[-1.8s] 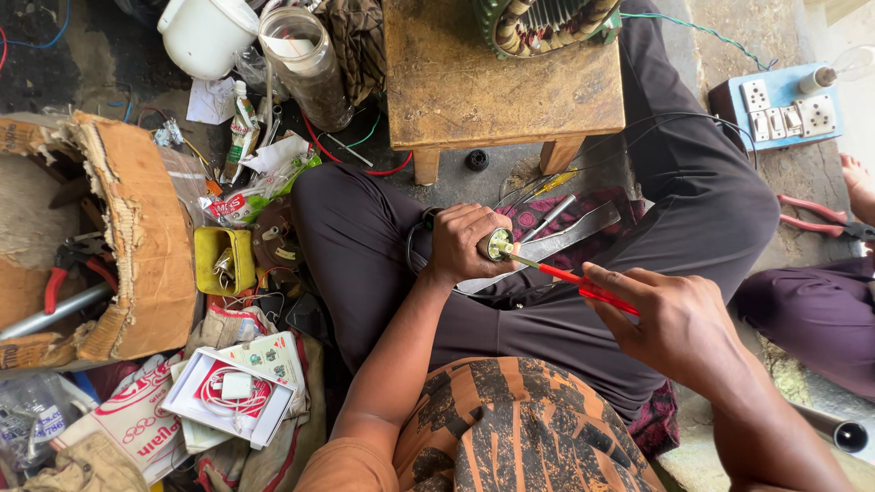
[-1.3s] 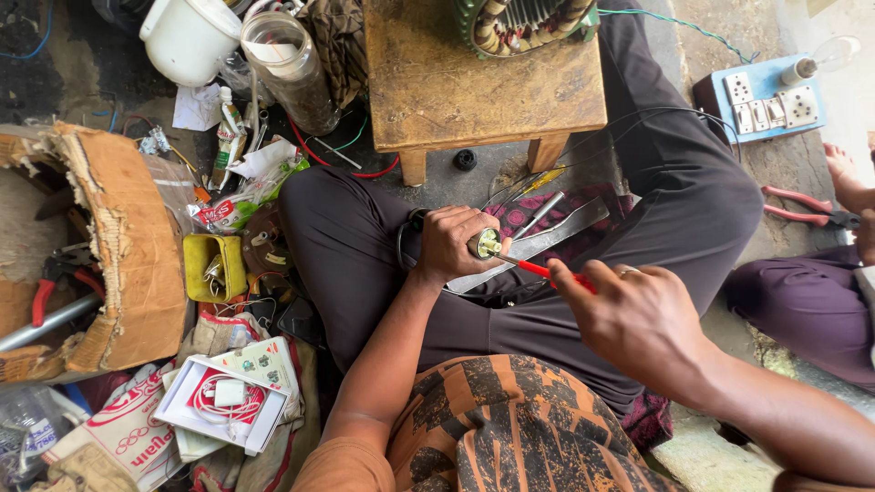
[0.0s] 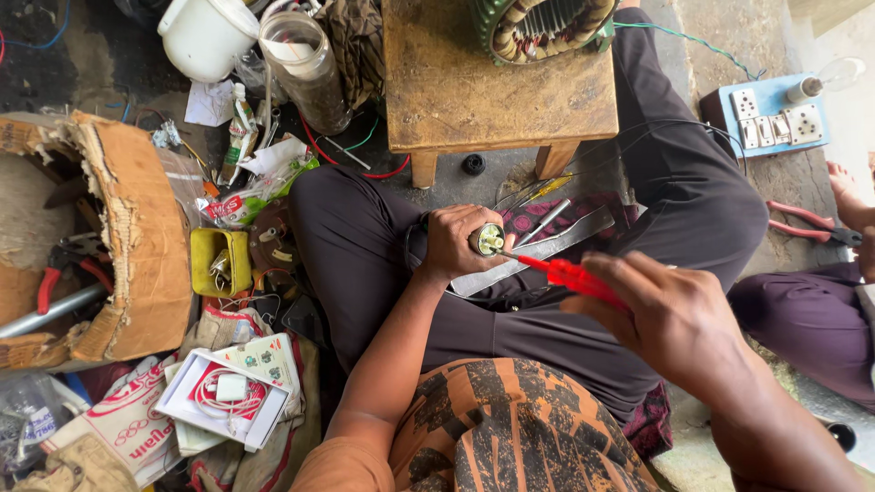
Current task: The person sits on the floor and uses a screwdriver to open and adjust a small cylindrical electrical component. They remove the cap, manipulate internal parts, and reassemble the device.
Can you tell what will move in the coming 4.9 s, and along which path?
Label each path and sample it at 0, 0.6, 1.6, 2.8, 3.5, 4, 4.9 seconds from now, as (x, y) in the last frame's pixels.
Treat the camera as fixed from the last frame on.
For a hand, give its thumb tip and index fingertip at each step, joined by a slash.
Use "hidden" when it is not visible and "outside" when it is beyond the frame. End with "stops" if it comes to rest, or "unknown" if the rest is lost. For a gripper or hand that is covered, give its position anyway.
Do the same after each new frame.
red-handled screwdriver: (569, 276) (573, 272) (574, 280) (561, 272) (570, 263) (568, 268) (577, 260)
right hand: (575, 303)/(585, 252) (587, 306)/(589, 259) (617, 313)/(587, 295) (591, 302)/(579, 289) (587, 287)/(593, 251) (578, 298)/(576, 268) (592, 291)/(607, 232)

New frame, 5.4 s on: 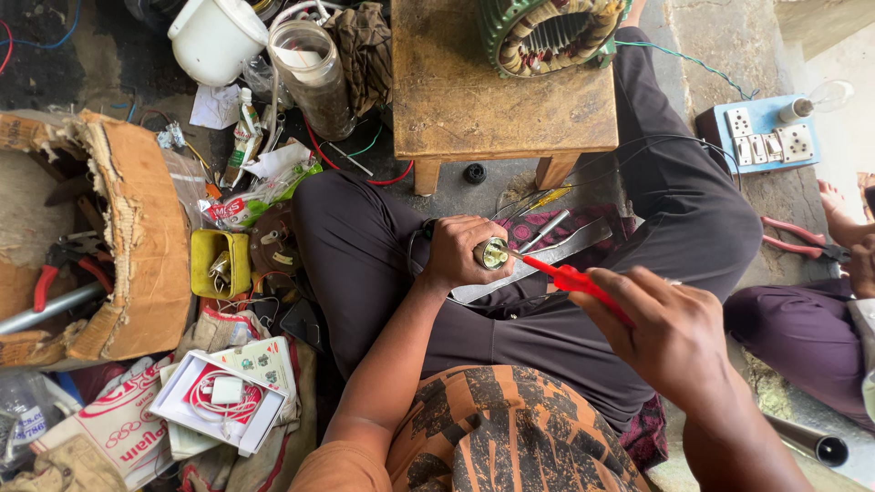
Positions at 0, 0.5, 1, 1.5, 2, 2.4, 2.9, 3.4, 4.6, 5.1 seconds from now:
right hand: (583, 302)/(594, 275) (595, 314)/(585, 293) (589, 304)/(601, 259) (593, 306)/(594, 266) (603, 305)/(599, 294) (596, 311)/(598, 280) (594, 308)/(594, 258) (605, 308)/(593, 283) (583, 315)/(583, 296) (598, 324)/(591, 300)

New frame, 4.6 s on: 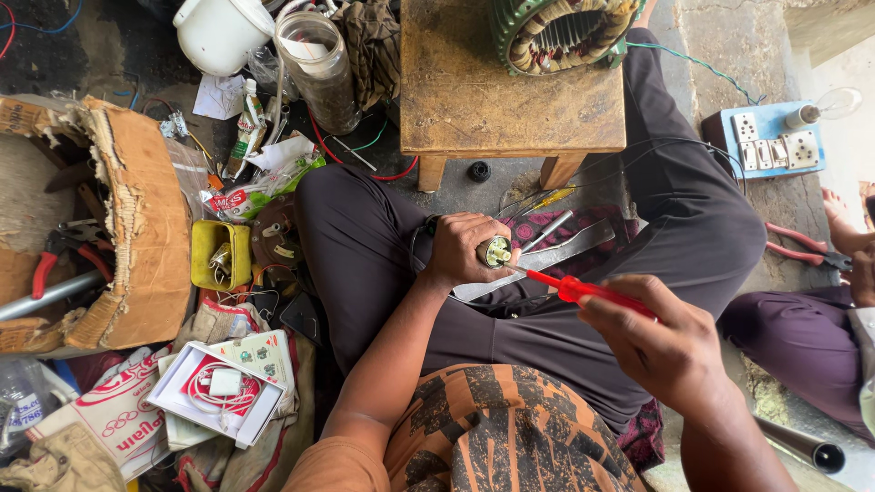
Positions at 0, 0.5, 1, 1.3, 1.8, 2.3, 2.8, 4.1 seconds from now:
red-handled screwdriver: (580, 291) (580, 292) (581, 296) (579, 294) (582, 295) (584, 292) (641, 310) hidden
black cylindrical blender motor body with cord: (495, 251) (495, 253) (496, 254) (495, 253) (498, 255) (497, 254) (492, 251) (501, 269)
left hand: (520, 253)/(503, 240) (522, 256)/(501, 243) (522, 257)/(504, 242) (522, 254)/(503, 242) (524, 259)/(504, 242) (521, 257)/(504, 241) (519, 247)/(502, 240) (534, 275)/(516, 256)
right hand: (589, 316)/(589, 297) (604, 326)/(597, 301) (596, 323)/(602, 273) (599, 326)/(596, 283) (596, 317)/(598, 283) (603, 324)/(596, 301) (651, 271)/(674, 255) (526, 288)/(509, 264)

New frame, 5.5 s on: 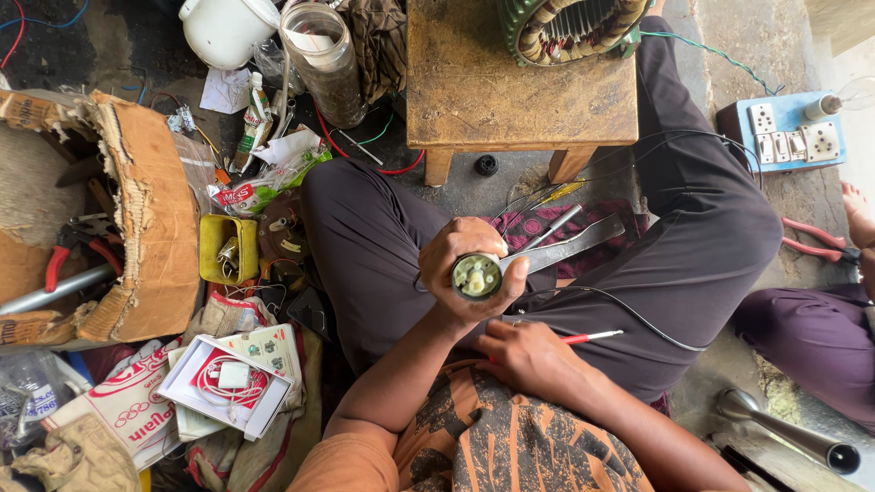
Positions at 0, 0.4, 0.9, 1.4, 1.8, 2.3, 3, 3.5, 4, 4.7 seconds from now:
red-handled screwdriver: (571, 340) (527, 344) (548, 264) (549, 192) stops
black cylindrical blender motor body with cord: (476, 276) (485, 260) (504, 272) (513, 277) (516, 302) (514, 297) (537, 282) (565, 262) (564, 260) (547, 251)
silver metal sleeve: hidden hidden (497, 259) (515, 281) (519, 304) (513, 297) (470, 215) (496, 205) (498, 194) (498, 213)
left hand: (525, 260)/(493, 247) (533, 247)/(502, 237) (484, 228)/(493, 220) (556, 310)/(542, 296) (564, 311)/(548, 303) (569, 302)/(548, 290) (424, 192)/(454, 190) (480, 183)/(486, 176) (509, 206)/(505, 175) (586, 260)/(575, 258)
right hand: (482, 368)/(480, 345) (496, 351)/(487, 314) (495, 317)/(510, 267) (502, 325)/(502, 291) (502, 313)/(514, 292) (508, 304)/(521, 296) (515, 295)/(524, 283) (525, 279)/(541, 285) (525, 278)/(542, 286) (525, 294)/(528, 285)

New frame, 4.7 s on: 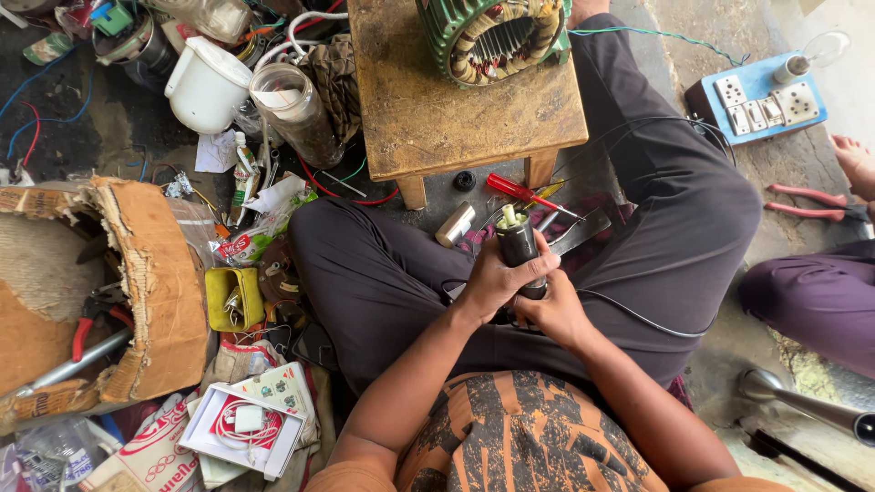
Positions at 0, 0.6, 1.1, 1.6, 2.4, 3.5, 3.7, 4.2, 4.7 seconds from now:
black cylindrical blender motor body with cord: (521, 254) (520, 268) (529, 275) (553, 320) (541, 283) (551, 283) (560, 288) (560, 293) (553, 290)
left hand: (553, 258)/(547, 257) (476, 229)/(535, 236) (520, 279)/(546, 254) (572, 353)/(559, 287) (510, 270)/(526, 238) (541, 288)/(546, 243) (549, 303)/(555, 251) (540, 264)/(546, 238) (542, 267)/(550, 241)
right hand: (510, 298)/(513, 289) (512, 323)/(512, 298) (518, 335)/(516, 313) (525, 331)/(520, 293) (547, 322)/(539, 275) (556, 306)/(528, 294) (573, 305)/(535, 290) (591, 255)/(526, 297) (581, 267)/(529, 282)

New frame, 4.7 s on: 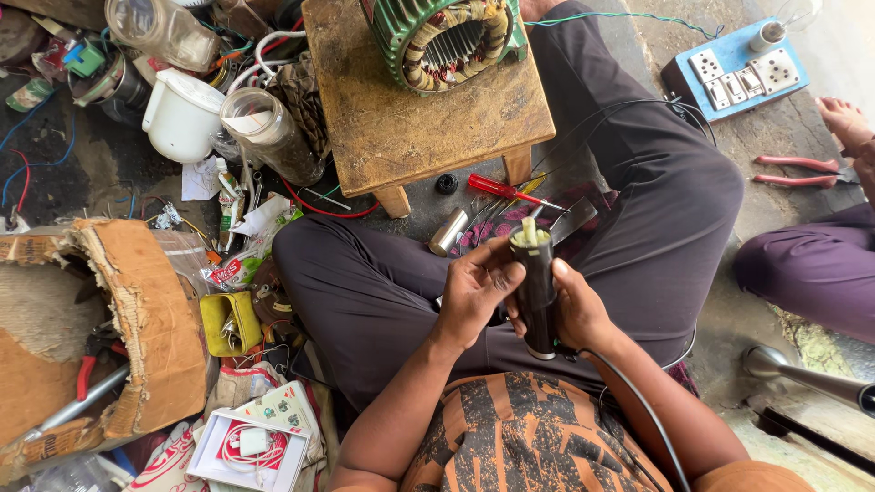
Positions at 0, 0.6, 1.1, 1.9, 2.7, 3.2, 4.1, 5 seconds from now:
black cylindrical blender motor body with cord: (536, 290) (535, 308) (524, 314) (431, 299) (450, 324) (443, 311) (448, 320) (458, 302)
small yellow screwdriver: (529, 186) (529, 186) (529, 186) hidden hidden hidden (469, 335) (486, 314)
left hand: (520, 268)/(529, 240) (523, 320)/(538, 297) (514, 324)/(527, 306) (474, 320)/(454, 277) (494, 304)/(453, 295) (471, 286)/(448, 283) (479, 308)/(459, 303) (488, 309)/(464, 285)
right hand: (561, 264)/(513, 283) (518, 326)/(514, 291) (497, 316)/(512, 295) (525, 220)/(525, 198) (499, 203)/(498, 204) (521, 288)/(517, 278) (500, 365)/(476, 340) (509, 318)/(498, 315)

